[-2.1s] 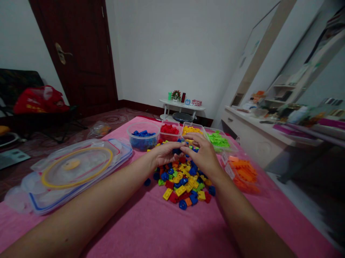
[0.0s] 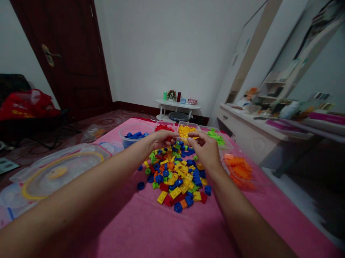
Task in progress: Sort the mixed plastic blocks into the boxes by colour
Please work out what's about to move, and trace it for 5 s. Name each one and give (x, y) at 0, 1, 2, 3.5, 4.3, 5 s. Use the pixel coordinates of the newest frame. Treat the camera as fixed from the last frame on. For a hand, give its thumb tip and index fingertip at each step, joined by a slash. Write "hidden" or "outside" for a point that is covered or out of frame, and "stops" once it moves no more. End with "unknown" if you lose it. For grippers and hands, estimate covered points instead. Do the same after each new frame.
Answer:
right hand: (189, 138)/(188, 136) (190, 154)/(189, 146) (204, 167)/(196, 162) (205, 165)/(203, 164) (191, 141)/(189, 137) (207, 160)/(202, 156)

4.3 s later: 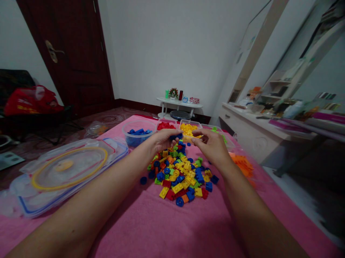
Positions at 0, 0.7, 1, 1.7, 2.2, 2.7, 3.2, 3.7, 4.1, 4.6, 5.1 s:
handful of blue blocks: hidden hidden (183, 149) (186, 148) (178, 145) (178, 139) hidden hidden hidden hidden hidden
left hand: (182, 131)/(182, 133) (163, 127)/(163, 126) (191, 155)/(194, 152) (190, 142)/(188, 148) (182, 133)/(188, 140) (185, 132)/(186, 133) (152, 124)/(152, 120) (176, 141)/(172, 146) (175, 136)/(175, 143) (179, 139)/(181, 140) (188, 140)/(190, 143)
right hand: (193, 138)/(192, 134) (208, 158)/(204, 153) (210, 159)/(207, 157) (207, 169)/(205, 165) (204, 154)/(203, 152) (192, 137)/(192, 134) (193, 140)/(191, 140) (186, 149)/(185, 142) (190, 141)/(186, 143) (201, 138)/(195, 144) (201, 139)/(195, 144)

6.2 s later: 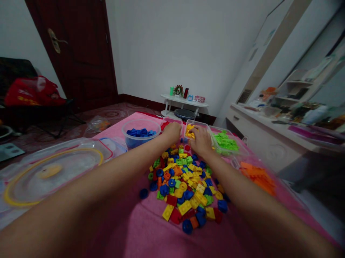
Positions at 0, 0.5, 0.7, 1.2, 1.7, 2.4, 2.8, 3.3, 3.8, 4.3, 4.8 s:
pile of mixed plastic blocks: (186, 186) (186, 186) (186, 186) (186, 186) (177, 185) (182, 191) (188, 188) (190, 188) (190, 187) (189, 195) (189, 195)
clear box of yellow blocks: (194, 131) (201, 135) (202, 135) (198, 134) stops
right hand: (193, 139)/(189, 134) (183, 138)/(181, 138) (184, 142)/(182, 138) (161, 146)/(157, 140) (154, 152)/(157, 151) (212, 199)/(207, 179) (212, 207)/(221, 181) (199, 159)/(196, 155) (194, 149)/(189, 152) (200, 183)/(191, 164) (200, 176)/(200, 168)

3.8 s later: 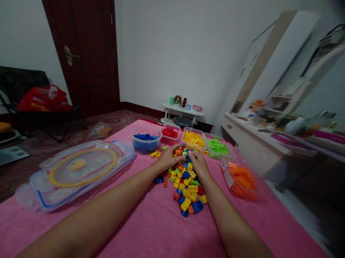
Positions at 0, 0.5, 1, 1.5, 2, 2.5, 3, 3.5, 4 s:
handful of yellow blocks: hidden hidden hidden (188, 173) (187, 171) (186, 156) (187, 153) (194, 151) hidden
left hand: (184, 158)/(182, 146) (177, 156)/(181, 155) (183, 161)/(185, 156) (174, 186)/(180, 179) (178, 171)/(182, 171) (185, 151)/(189, 154) (184, 146)/(188, 142) (180, 148)/(181, 141) (179, 157)/(180, 153)
right hand: (189, 151)/(186, 154) (193, 178)/(187, 163) (194, 172)/(194, 166) (194, 178)/(191, 172) (196, 172)/(190, 168) (190, 157)/(187, 148) unknown

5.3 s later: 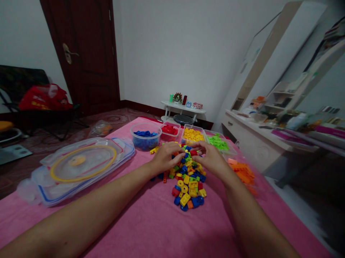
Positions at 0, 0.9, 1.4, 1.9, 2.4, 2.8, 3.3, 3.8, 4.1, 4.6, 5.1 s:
handful of red blocks: (194, 152) (190, 152) (183, 159) hidden hidden hidden hidden hidden hidden hidden hidden
handful of blue blocks: hidden hidden hidden hidden hidden (188, 163) (184, 151) (158, 120) hidden hidden hidden
handful of orange blocks: hidden hidden hidden hidden hidden hidden hidden (177, 147) (177, 147) (175, 138) hidden
left hand: (185, 154)/(186, 156) (189, 150)/(186, 156) (189, 147)/(192, 152) unknown
right hand: (194, 157)/(191, 147) (191, 156)/(187, 151) (193, 153)/(192, 141) (194, 152)/(191, 146) (188, 170)/(183, 163) (191, 168)/(185, 159) (186, 155)/(185, 143) (187, 150)/(187, 142) (189, 152)/(186, 148) (184, 160)/(178, 155) (187, 156)/(183, 152)

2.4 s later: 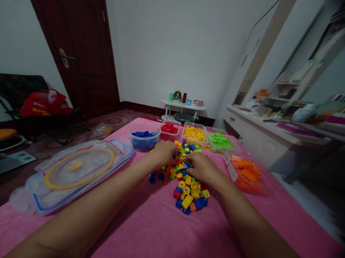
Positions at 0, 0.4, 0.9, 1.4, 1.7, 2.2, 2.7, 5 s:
handful of blue blocks: hidden (189, 162) (183, 150) (155, 119) hidden hidden hidden hidden
handful of orange blocks: hidden hidden hidden (176, 146) (176, 146) (174, 137) hidden (250, 145)
left hand: (173, 160)/(176, 156) (173, 158)/(178, 157) (186, 139)/(191, 148) (163, 122)/(163, 119) (167, 135)/(170, 130) (177, 139)/(175, 140) (171, 163)/(165, 162) (185, 140)/(185, 138)
right hand: (190, 169)/(184, 162) (192, 167)/(186, 158) (186, 154)/(185, 141) (186, 149)/(187, 140) (189, 150)/(186, 146) (185, 159)/(178, 154) (187, 155)/(183, 151) (253, 145)/(260, 147)

